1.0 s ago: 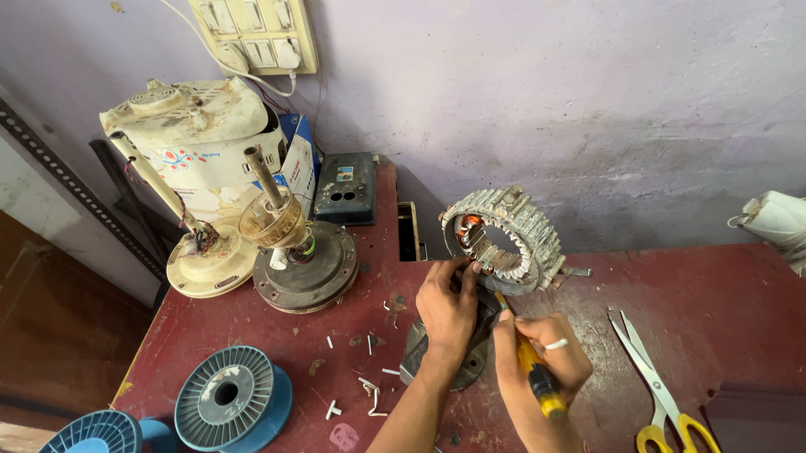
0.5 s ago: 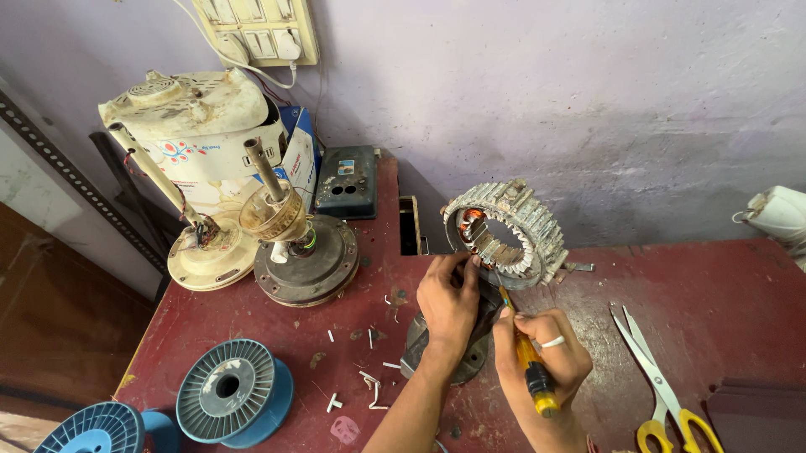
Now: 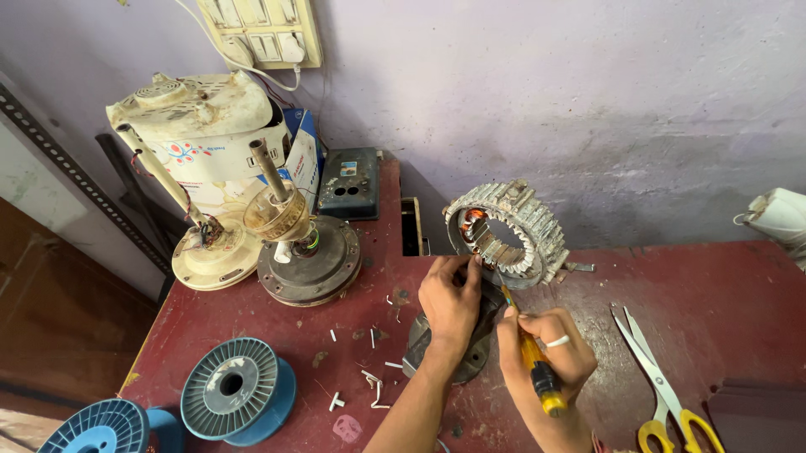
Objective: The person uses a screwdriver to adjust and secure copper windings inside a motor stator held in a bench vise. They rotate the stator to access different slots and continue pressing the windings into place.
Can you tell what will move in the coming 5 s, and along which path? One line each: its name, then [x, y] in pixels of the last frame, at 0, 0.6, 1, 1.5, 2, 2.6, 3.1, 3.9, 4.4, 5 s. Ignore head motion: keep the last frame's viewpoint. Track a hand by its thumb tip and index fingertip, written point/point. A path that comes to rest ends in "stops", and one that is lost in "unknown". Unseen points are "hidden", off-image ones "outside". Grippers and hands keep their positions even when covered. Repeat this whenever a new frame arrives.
yellow and black screwdriver: [533, 357] [522, 350] [536, 356] [536, 348] [520, 335] [499, 331] [481, 330] [528, 352] [536, 343] [721, 368]
dark metal bench vise: [479, 332] [479, 332] [479, 332] [479, 332] [479, 332] [479, 332] [479, 332] [479, 332] [479, 332] [469, 301]
left hand: [476, 258]/[469, 258] [478, 259]/[471, 259] [477, 258]/[469, 258] [476, 257]/[469, 257] [474, 257]/[469, 260] [476, 259]/[470, 260] [475, 260]/[469, 259] [473, 258]/[468, 259] [468, 258]/[466, 257] [467, 284]/[447, 262]
right hand: [508, 308]/[520, 325] [501, 307]/[516, 326] [510, 311]/[524, 325] [508, 309]/[522, 321] [493, 291]/[508, 305] [481, 294]/[493, 310] [468, 296]/[479, 308] [503, 303]/[517, 320] [507, 296]/[522, 314] [748, 334]/[729, 352]

